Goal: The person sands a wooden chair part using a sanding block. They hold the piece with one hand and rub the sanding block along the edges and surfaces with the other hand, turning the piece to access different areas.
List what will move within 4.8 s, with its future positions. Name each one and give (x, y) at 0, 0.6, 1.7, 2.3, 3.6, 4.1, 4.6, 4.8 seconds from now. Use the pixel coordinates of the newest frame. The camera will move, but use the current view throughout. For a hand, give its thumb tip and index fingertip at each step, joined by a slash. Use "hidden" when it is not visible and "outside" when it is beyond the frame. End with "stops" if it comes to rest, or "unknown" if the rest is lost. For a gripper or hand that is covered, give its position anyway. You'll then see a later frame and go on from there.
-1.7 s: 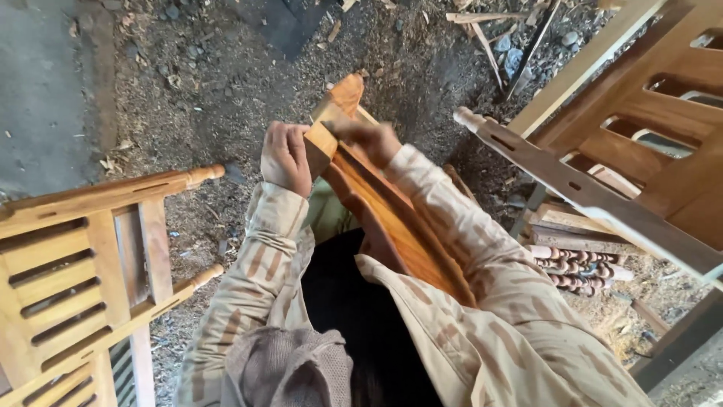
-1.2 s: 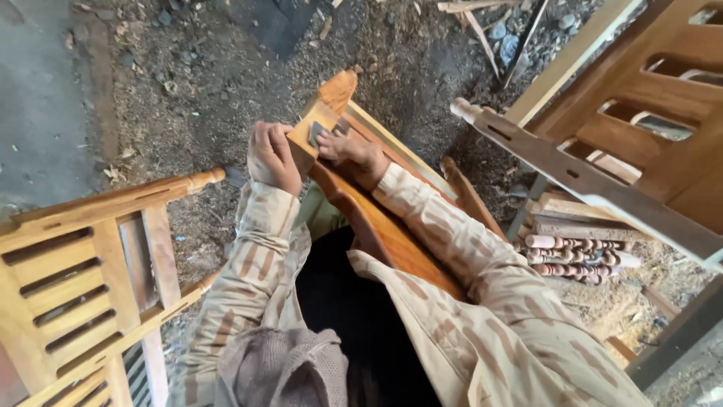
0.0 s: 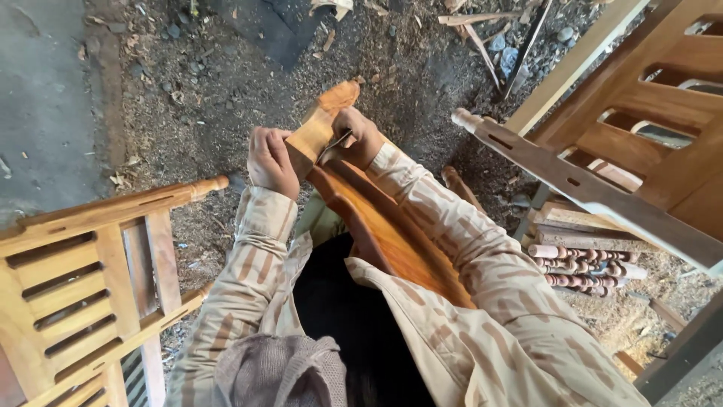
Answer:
dark folded sandpaper pad: (334, 145) (333, 135) (339, 131) (354, 127) (328, 127) (364, 86) (365, 79) (341, 115)
right hand: (327, 139)/(337, 132) (322, 164)/(337, 135) (326, 152)/(345, 124) (342, 135)/(362, 118) (326, 135)/(320, 128) (364, 87)/(359, 73) (362, 111)/(359, 87) (342, 123)/(332, 110)

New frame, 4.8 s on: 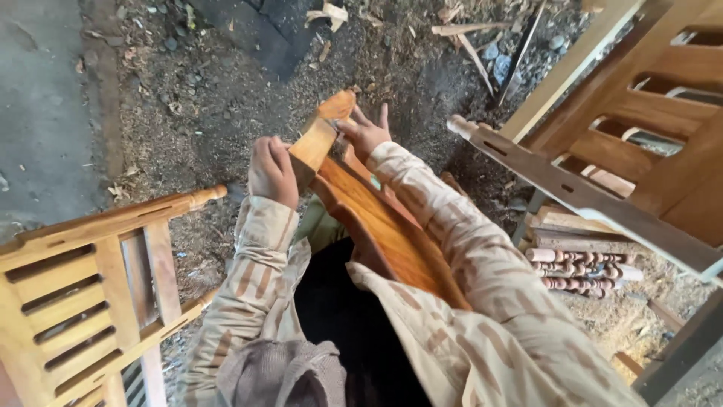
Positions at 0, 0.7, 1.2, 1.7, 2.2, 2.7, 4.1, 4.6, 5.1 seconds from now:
dark folded sandpaper pad: (338, 128) (319, 136) (332, 135) (326, 140) (326, 136) (332, 115) (335, 133) stops
right hand: (339, 136)/(330, 123) (324, 139)/(318, 131) (346, 151)/(339, 138) (327, 151)/(316, 136) (324, 147)/(316, 136) (343, 123)/(337, 111) (329, 139)/(340, 124) (336, 156)/(327, 133) (338, 150)/(327, 133)

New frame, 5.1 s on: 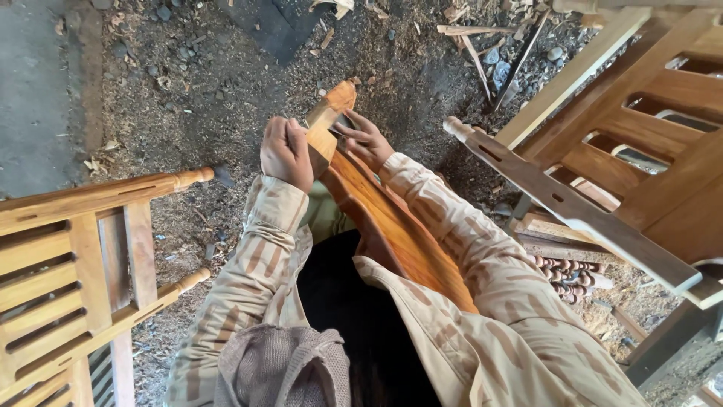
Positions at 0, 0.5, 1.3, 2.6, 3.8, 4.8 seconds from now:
dark folded sandpaper pad: (341, 125) (342, 124) (338, 117) (339, 116) (346, 79) (328, 116)
right hand: (343, 138)/(333, 120) (347, 133)/(343, 137) (336, 119)/(339, 118) (337, 123)/(337, 120) (338, 101)/(343, 103) (329, 117)/(326, 111)

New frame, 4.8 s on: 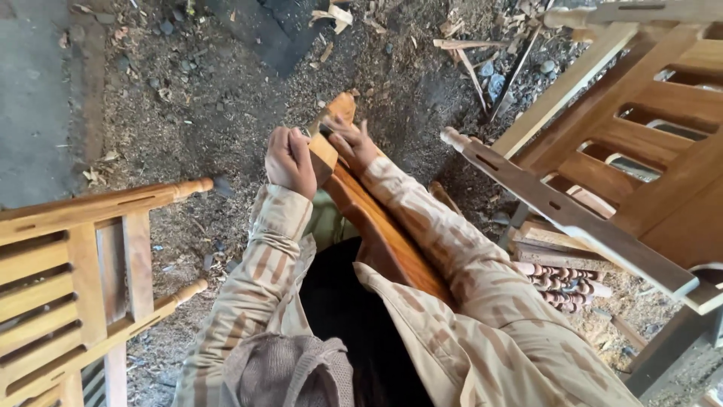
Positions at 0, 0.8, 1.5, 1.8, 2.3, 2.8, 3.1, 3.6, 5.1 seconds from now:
dark folded sandpaper pad: (331, 131) (340, 129) (340, 143) (338, 135) (335, 135) (330, 131) (330, 134) (337, 132) (332, 143)
left hand: (294, 131)/(304, 147) (296, 132)/(305, 147) (294, 129)/(305, 147) (291, 129)/(302, 137) (288, 130)/(297, 131) (287, 134)/(272, 115) (278, 131)/(257, 110) (278, 136)/(260, 115) (269, 137)/(250, 116)
right hand: (332, 132)/(328, 127) (338, 141)/(331, 129) (344, 150)/(334, 134) (339, 144)/(330, 131) (334, 146)/(325, 132) (322, 144)/(319, 129) (330, 146)/(325, 135) (333, 146)/(328, 130) (325, 150)/(313, 138)

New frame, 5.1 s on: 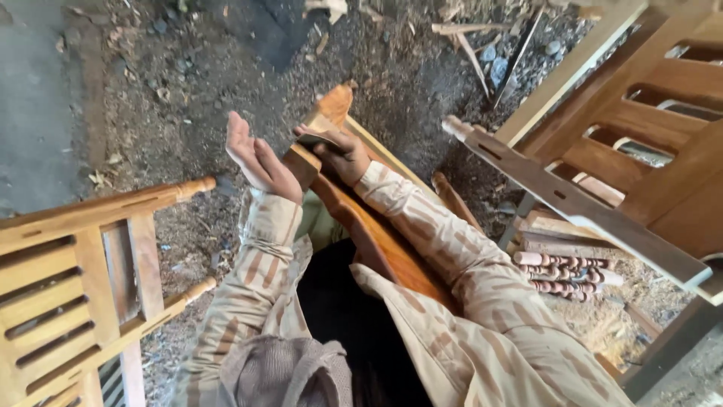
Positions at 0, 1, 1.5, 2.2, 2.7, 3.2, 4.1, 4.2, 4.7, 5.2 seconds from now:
orange-brown wooden chair panel: (373, 226) (379, 225) (386, 218) (400, 218) (393, 218) (390, 215) (387, 211) (385, 218) (391, 210) (391, 211)
dark folded sandpaper pad: (316, 140) (330, 154) (341, 144) (359, 140) (350, 131) (339, 130) (335, 139) (332, 156) (340, 136) (337, 147)
left hand: (251, 137)/(230, 116) (275, 122)/(298, 132) (309, 139)/(302, 146) (327, 164)/(324, 170) (320, 155)/(320, 127) (315, 143)/(317, 119) (303, 133)/(307, 103) (302, 131)/(303, 98) (308, 126)/(308, 95) (308, 124)/(307, 90)
right hand: (309, 148)/(296, 136) (330, 167)/(323, 153) (342, 156)/(340, 146) (353, 145)/(359, 138) (352, 138)/(345, 137) (329, 147)/(332, 138) (329, 153)/(331, 145) (325, 161)/(330, 153) (329, 145)/(335, 142) (327, 153)/(332, 148)

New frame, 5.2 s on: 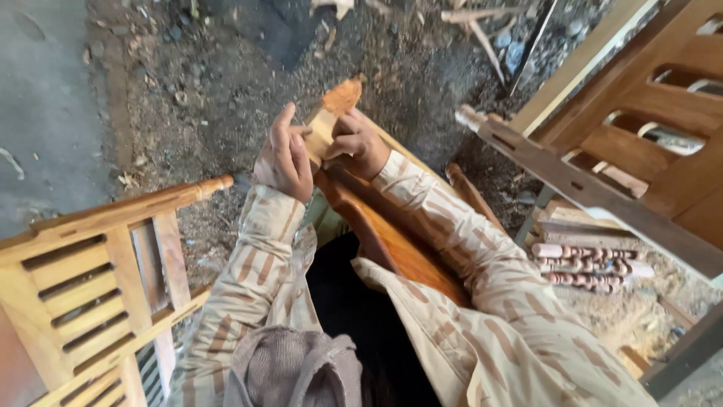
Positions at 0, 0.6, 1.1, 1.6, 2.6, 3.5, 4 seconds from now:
orange-brown wooden chair panel: (381, 219) (392, 218) (389, 221) (390, 217) (383, 212) (406, 225) (385, 204)
dark folded sandpaper pad: (330, 156) (326, 144) (338, 139) (341, 128) (353, 124) (530, 146) (333, 130)
left hand: (295, 138)/(292, 105) (297, 139)/(293, 104) (296, 143)/(293, 110) (296, 142)/(293, 111) (293, 141)/(294, 111) (326, 123)/(334, 126) (335, 140)/(329, 70)
right hand: (320, 163)/(325, 157) (320, 171)/(323, 160) (325, 156)/(331, 149) (326, 141)/(333, 134) (345, 126)/(350, 121) (554, 154)/(561, 149) (339, 139)/(340, 139)

